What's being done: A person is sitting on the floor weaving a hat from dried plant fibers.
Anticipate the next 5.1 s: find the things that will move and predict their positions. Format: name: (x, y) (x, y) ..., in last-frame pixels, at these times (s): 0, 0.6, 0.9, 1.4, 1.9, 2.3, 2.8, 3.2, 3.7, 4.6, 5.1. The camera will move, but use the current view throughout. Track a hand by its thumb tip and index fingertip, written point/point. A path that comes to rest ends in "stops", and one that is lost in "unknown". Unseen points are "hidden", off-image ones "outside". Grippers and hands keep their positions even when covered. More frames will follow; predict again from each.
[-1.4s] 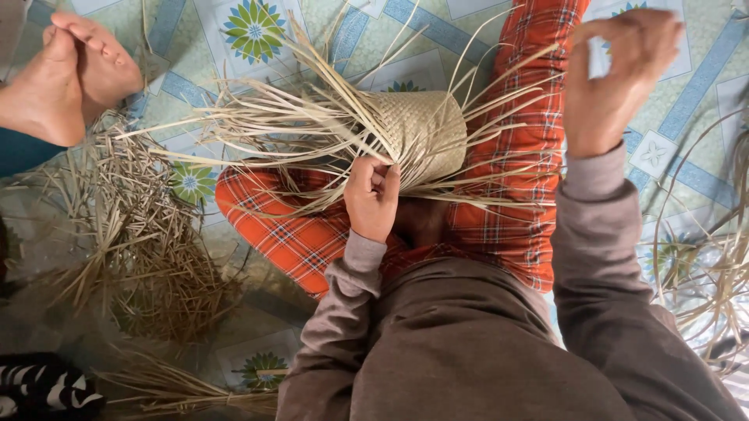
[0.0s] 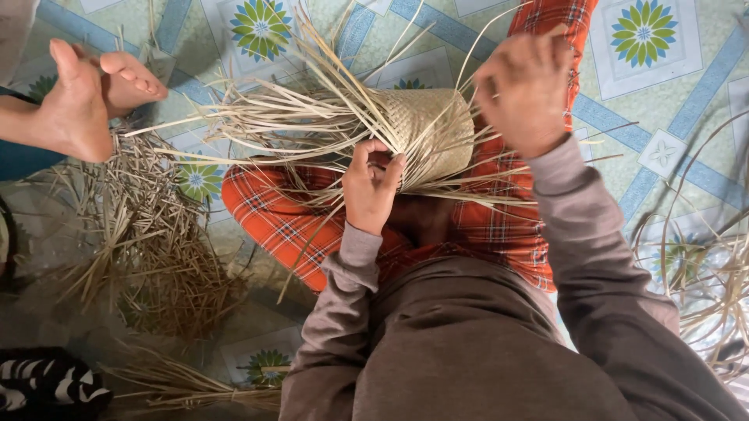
left hand: (403, 161)/(386, 151) (396, 161)/(394, 160) (393, 158)/(392, 157) (403, 162)/(394, 157) (400, 154)/(385, 148) (403, 155)/(388, 142) (400, 155)/(397, 149) (399, 156)/(393, 150) (401, 146)/(392, 147) (397, 132)/(393, 128) (401, 134)/(396, 129)
right hand: (492, 77)/(492, 81) (417, 139)/(411, 146) (412, 132)/(388, 147) (404, 148)/(402, 137) (446, 100)/(452, 105) (596, 1)/(597, 11) (440, 99)/(431, 105) (412, 134)/(403, 133) (418, 109)/(436, 108) unknown

